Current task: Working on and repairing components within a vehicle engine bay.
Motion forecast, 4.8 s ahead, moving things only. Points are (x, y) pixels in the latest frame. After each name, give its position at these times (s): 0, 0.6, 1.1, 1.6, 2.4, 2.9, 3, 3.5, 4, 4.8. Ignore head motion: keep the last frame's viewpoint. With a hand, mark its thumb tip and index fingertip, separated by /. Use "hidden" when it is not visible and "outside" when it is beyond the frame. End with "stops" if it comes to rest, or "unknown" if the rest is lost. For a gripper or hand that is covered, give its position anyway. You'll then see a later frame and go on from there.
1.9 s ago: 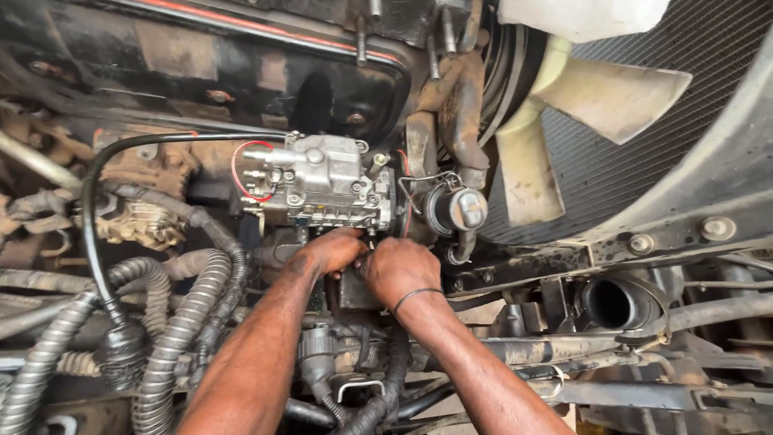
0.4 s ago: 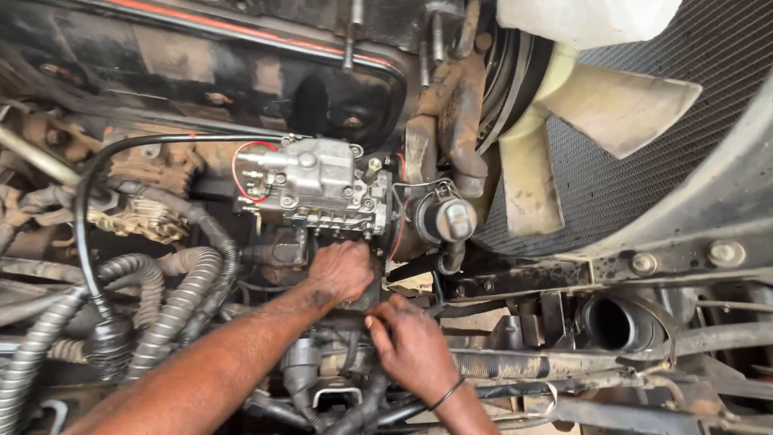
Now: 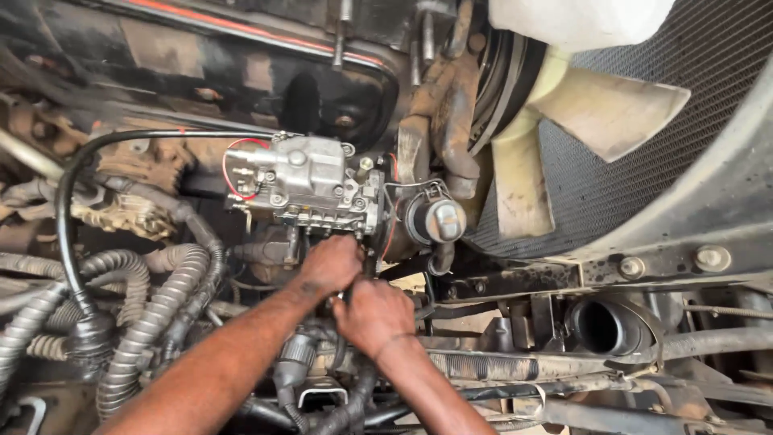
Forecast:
small metal wrench: (343, 291) (354, 272) (357, 266) (358, 251) hidden hidden hidden hidden hidden hidden
left hand: (359, 257)/(351, 260) (355, 255)/(361, 256) (360, 240)/(364, 253) (355, 248)/(358, 252) (372, 278)/(359, 291) (290, 264)/(288, 256) (278, 263)/(275, 249) (248, 255)/(253, 246) (230, 247)/(243, 253) (275, 258)/(282, 261)
right hand: (337, 301)/(359, 301) (342, 295)/(360, 305) (345, 291)/(361, 299) (347, 260)/(363, 271) (345, 308)/(347, 297) (340, 299)/(353, 277) (323, 305)/(325, 282) (305, 303)/(305, 276) (306, 295)/(310, 282) (303, 289)/(305, 292)

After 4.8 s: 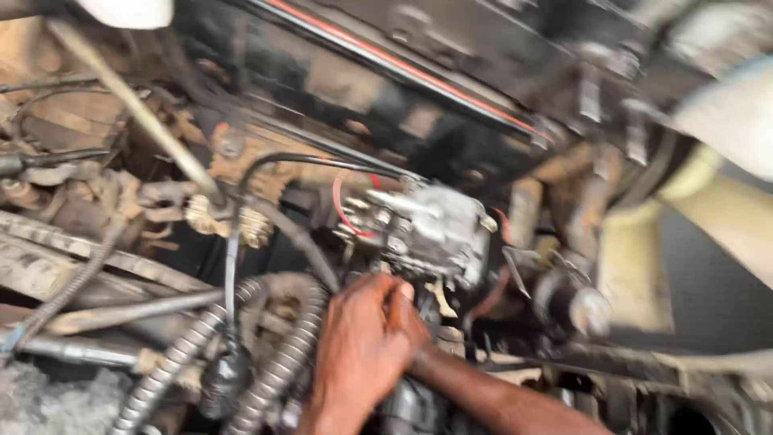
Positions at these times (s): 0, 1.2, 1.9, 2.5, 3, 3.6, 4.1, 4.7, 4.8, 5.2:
left hand: (398, 294)/(395, 295) (416, 289)/(405, 306) (424, 299)/(412, 313) (396, 314)/(390, 316) (414, 303)/(394, 297) (418, 307)/(393, 301) (403, 308)/(387, 298) (398, 294)/(386, 292) (412, 288)/(400, 286) (432, 308)/(417, 316)
right hand: (367, 307)/(361, 308) (513, 423)/(499, 411) (603, 283)/(597, 244) (539, 249)/(535, 229) (556, 254)/(550, 234) (546, 247)/(547, 230) (552, 241)/(554, 219) (546, 235)/(542, 217) (545, 230)/(537, 210) (648, 271)/(644, 240)

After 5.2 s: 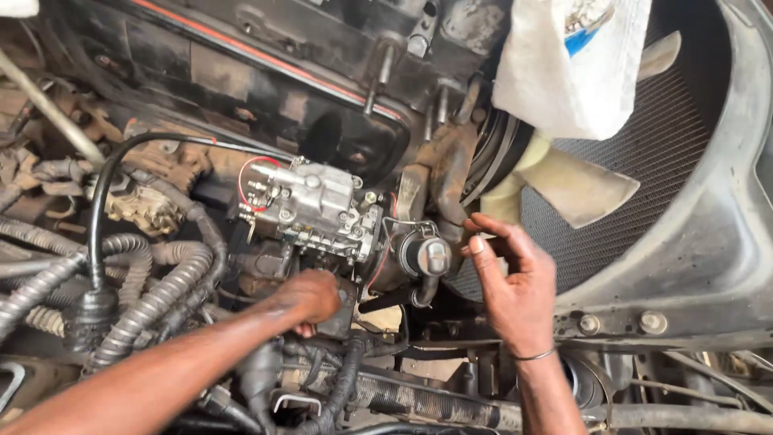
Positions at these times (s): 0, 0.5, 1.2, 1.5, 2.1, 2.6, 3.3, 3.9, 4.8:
small metal wrench: hidden hidden (387, 172) (393, 175) (410, 158) (409, 170) (408, 187) (395, 198) (396, 194)
left hand: (329, 295)/(317, 304) (340, 209)/(336, 223) (371, 171)/(368, 172) (374, 174)/(375, 176) (375, 188)/(377, 187) (376, 196)/(381, 186) (386, 190)/(387, 187) (392, 184)/(395, 181) (381, 184)/(385, 184)
right hand: (472, 241)/(473, 216) (368, 199)/(366, 189) (390, 159)/(392, 167) (396, 162)/(397, 165) (394, 159)/(407, 176) (398, 155)/(423, 162) (396, 198)/(422, 204) (382, 214)/(411, 213) (391, 195)/(406, 203)

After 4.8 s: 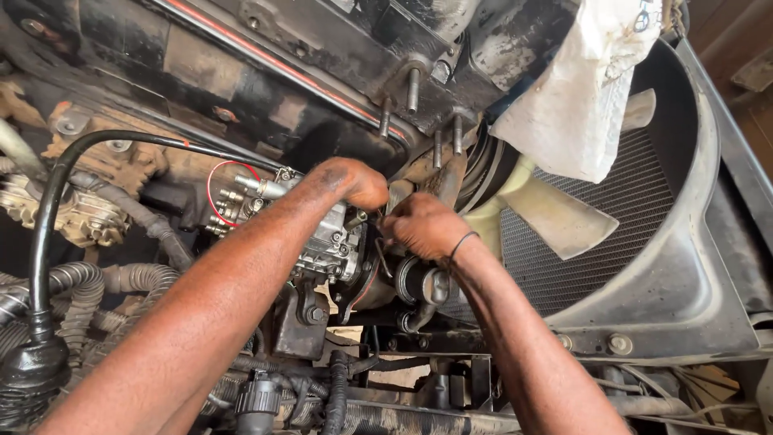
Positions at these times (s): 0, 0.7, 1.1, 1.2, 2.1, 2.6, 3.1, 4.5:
small metal wrench: (382, 217) (395, 192) (387, 217) (395, 214) (392, 187) (393, 202) (384, 219) (392, 185)
right hand: (384, 222)/(393, 228) (404, 176)/(419, 190) (384, 229)/(398, 248) (399, 217)/(410, 235) (402, 172)/(424, 177) (404, 205)/(410, 205) (386, 231)/(399, 236) (400, 169)/(419, 180)

